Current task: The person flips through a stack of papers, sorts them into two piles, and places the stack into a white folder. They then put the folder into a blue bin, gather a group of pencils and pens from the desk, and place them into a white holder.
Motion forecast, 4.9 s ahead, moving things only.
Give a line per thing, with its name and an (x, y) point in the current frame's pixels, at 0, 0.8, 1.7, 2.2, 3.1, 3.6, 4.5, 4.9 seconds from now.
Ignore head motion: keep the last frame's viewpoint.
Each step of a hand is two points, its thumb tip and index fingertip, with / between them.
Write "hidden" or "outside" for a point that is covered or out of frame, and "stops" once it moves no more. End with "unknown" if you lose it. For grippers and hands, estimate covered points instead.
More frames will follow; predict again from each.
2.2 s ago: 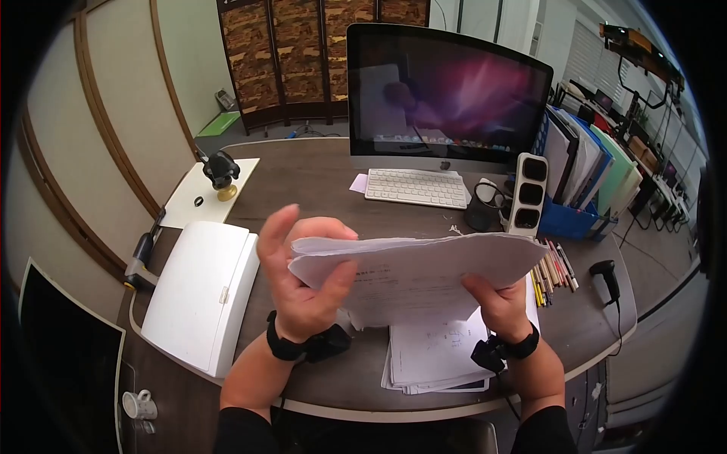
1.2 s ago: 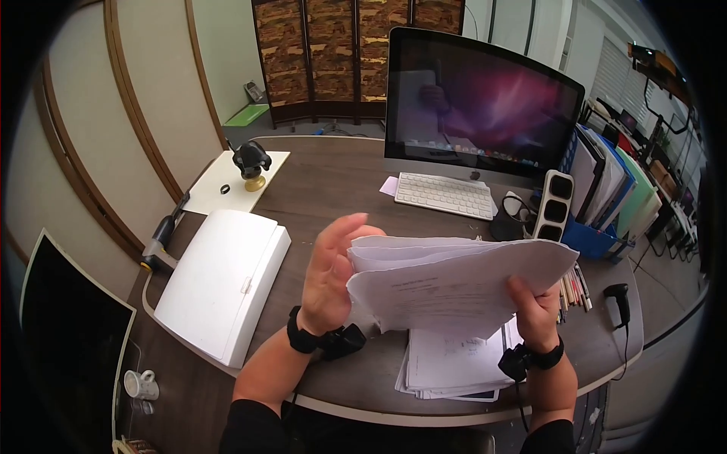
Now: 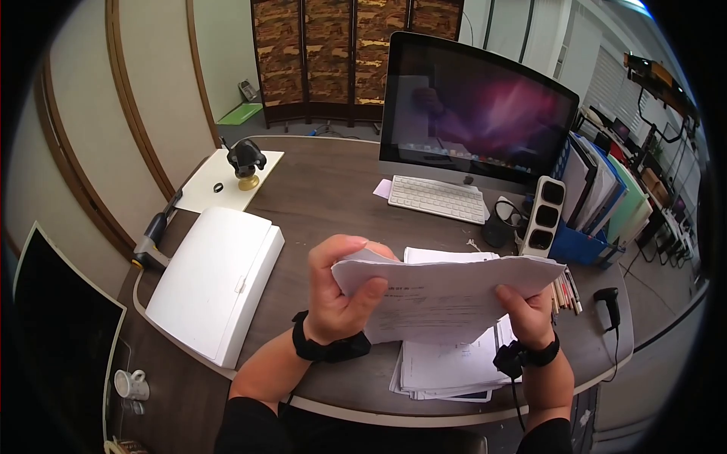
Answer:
stack of printed papers: (437, 295) (418, 274) (401, 278) (408, 295) (359, 304) (347, 296) (359, 313) (350, 315)
sheet with photos and black stripe: (449, 358) (449, 358) (449, 358) (449, 358) (449, 358) (457, 311) (481, 287) (424, 291)
left hand: (386, 286)/(353, 235) (373, 296)/(380, 282) (364, 296)/(371, 279) (363, 316)/(371, 302) (324, 303)/(333, 287) (314, 300)/(324, 286) (323, 308)/(336, 292) (336, 299)/(342, 285)
right hand: (497, 293)/(493, 271) (480, 271)/(465, 264) (442, 297)/(436, 282) (448, 314)/(437, 297) (480, 315)/(476, 308) (488, 311)/(498, 294) (525, 283)/(521, 282) (469, 293)/(465, 289)

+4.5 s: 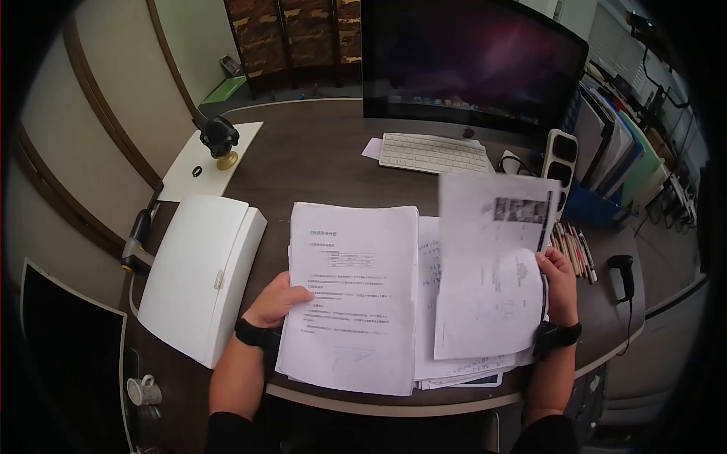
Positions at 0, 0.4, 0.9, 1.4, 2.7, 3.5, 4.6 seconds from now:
stack of printed papers: (352, 297) (342, 300) (356, 300) (334, 278) (338, 292) (339, 278) (385, 295)
sheet with photos and black stripe: (491, 267) (425, 277) (359, 296) (336, 276) (335, 293) (341, 276) (389, 293)
sheet with blue handwriting: (429, 284) (429, 284) (429, 284) (429, 284) (429, 284) (458, 300) (498, 254)
left hand: (311, 296)/(325, 274) (324, 285)/(332, 266) (315, 269)/(330, 263) (294, 268)/(301, 252) (307, 275)/(309, 266) (299, 271)/(306, 255) (350, 280)/(357, 264)
right hand: (539, 255)/(535, 254) (476, 270)/(472, 264) (417, 289)/(419, 269) (454, 304)/(452, 285) (498, 290)/(507, 264) (491, 293)/(501, 280) (534, 260)/(529, 247)

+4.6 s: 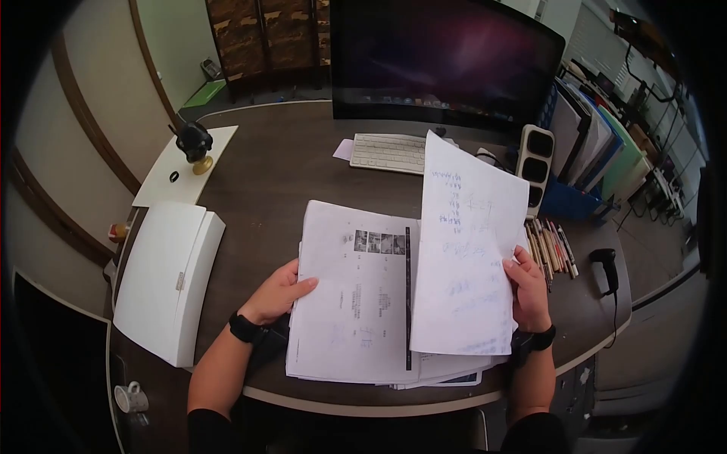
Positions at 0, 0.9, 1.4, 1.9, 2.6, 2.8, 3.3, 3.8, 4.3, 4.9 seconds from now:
stack of printed papers: (354, 295) (348, 297) (358, 298) (361, 299) (343, 300) (337, 300) (326, 305) (343, 289) (365, 241) (380, 261)
sheet with blue handwriting: (468, 252) (351, 295) (361, 298) (362, 299) (347, 300) (340, 300) (314, 295) hidden hidden hidden
stapled text document: (449, 365) (449, 365) (449, 365) (447, 297) (481, 251) (498, 220) (392, 268) (345, 287) (364, 241) (380, 266)
left hand: (319, 281)/(326, 265) (315, 287)/(323, 269) (321, 290)/(326, 271) (320, 290)/(326, 271) (310, 286)/(321, 267) (308, 286)/(319, 267) (306, 274)/(318, 265) (309, 287)/(317, 262) (301, 287)/(307, 252) (331, 306)/(335, 278)
right hand: (507, 256)/(502, 244) (476, 278)/(484, 259) (467, 289)/(478, 268) (463, 278)/(473, 263) (536, 236)/(534, 221) (560, 206)/(550, 198) (457, 248)/(448, 236) (436, 278)/(439, 251) (442, 283)/(434, 255) (433, 299)/(432, 277)

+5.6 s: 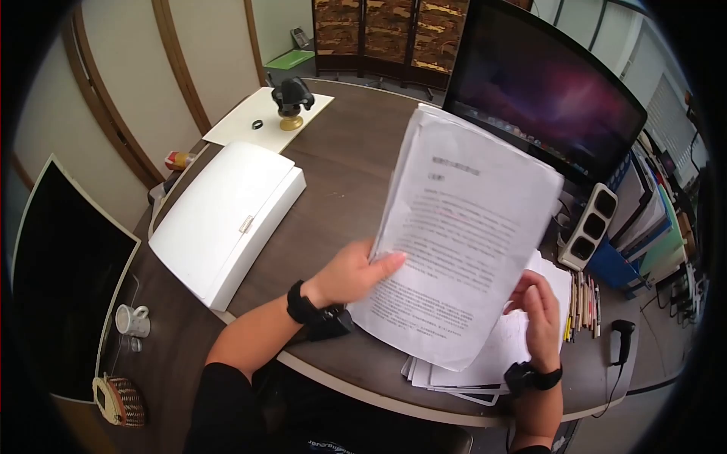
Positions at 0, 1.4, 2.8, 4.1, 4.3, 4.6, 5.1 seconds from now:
stack of printed papers: (454, 238) (390, 252) (423, 272) (445, 293) (455, 294) (459, 293) (464, 281)
stapled text document: (457, 238) (390, 252) (423, 272) (445, 293) (455, 294) (459, 293) (464, 281)
sheet with handwritten lists: (491, 346) (514, 282) hidden hidden hidden hidden hidden
dark phone screenshot printout: hidden (515, 306) (515, 306) (515, 306) (516, 321) (507, 324) (520, 323)
loose pile of papers: (498, 346) (498, 346) (498, 346) (498, 346) (498, 346) (498, 346) (535, 323)
left hand: (398, 263)/(408, 248) (349, 256)/(360, 247) (380, 263)/(375, 224) (412, 289)/(423, 279) (424, 290)/(433, 279) (428, 290)/(436, 279) (434, 276)/(444, 266)
right hand: (526, 289)/(516, 274) (553, 297)/(552, 289) (457, 308)/(452, 293) (512, 306)/(532, 288) (514, 307)/(530, 293) (531, 300)/(547, 287) (553, 309)/(562, 288)

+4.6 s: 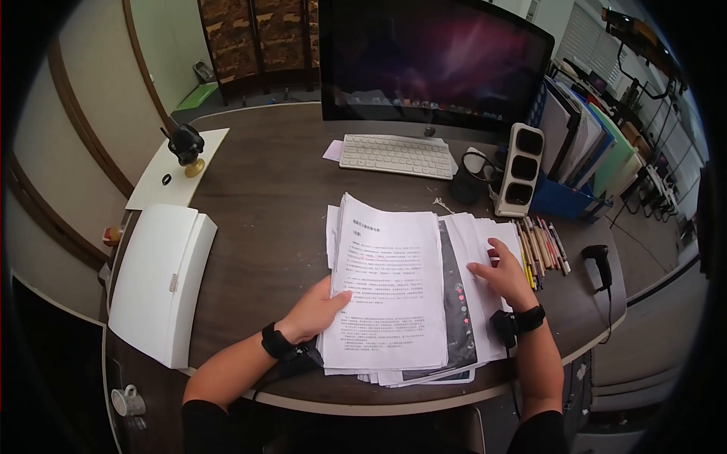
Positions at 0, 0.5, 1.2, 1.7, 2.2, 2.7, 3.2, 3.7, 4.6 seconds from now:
stack of printed papers: (386, 286) (387, 274) (303, 282) (299, 280) (298, 285) (292, 286) (293, 293) (294, 286) (294, 286)
stapled text document: (386, 286) (387, 274) (303, 282) (299, 280) (298, 285) (292, 286) (293, 293) (294, 284) (294, 284)
dark phone screenshot printout: (457, 297) (470, 292) (454, 296) stops
loose pile of papers: (470, 297) (475, 294) (443, 301) stops
left hand: (352, 294)/(360, 279) (352, 279)/(362, 265) (266, 288)/(274, 270) (262, 291)/(255, 253) (262, 361)/(256, 315) (248, 359)/(255, 332) (250, 364)/(255, 335) (340, 371)/(351, 334) (389, 361)/(400, 333)
right hand: (472, 267)/(489, 247) (501, 268)/(505, 243) (482, 285)/(498, 261) (483, 283)/(491, 263) (418, 256)/(415, 234) (308, 231)/(308, 213) (334, 234)/(334, 216) (483, 264)/(492, 250) (494, 267)/(500, 261)

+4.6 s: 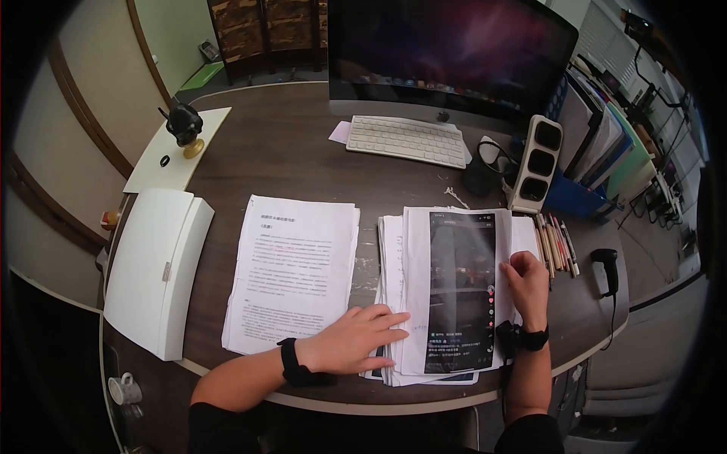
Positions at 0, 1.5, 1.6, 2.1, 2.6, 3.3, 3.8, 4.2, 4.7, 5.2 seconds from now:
dark phone screenshot printout: (459, 291) (285, 276) (286, 282) (309, 281) (309, 281) hidden hidden hidden hidden hidden
car screenshot printout: hidden (451, 293) (451, 293) (447, 291) (417, 288) (294, 276) stops
sheet with purple diagram: hidden hidden hidden hidden hidden (454, 289) (452, 290) (446, 289) (428, 284) (496, 251)
blank white sheet: hidden hidden hidden hidden hidden hidden hidden (376, 249) (353, 266) (383, 263)
left hand: (390, 361)/(403, 333) (238, 289)/(231, 248) (239, 295)/(229, 251) (248, 294)/(241, 257) (366, 334)/(369, 310) (256, 308)/(247, 284) (347, 341)/(352, 305) (377, 324)/(372, 282) (360, 297)/(374, 303) (332, 275)/(350, 281)
right hand: (505, 266)/(512, 260) (492, 284)/(506, 255) (495, 284)/(509, 252) (502, 278)/(500, 273) (490, 294)/(479, 277) (494, 280)/(510, 251) (495, 280)/(499, 262) (504, 270)/(501, 262) (473, 296)/(468, 310) (522, 260)/(510, 249)

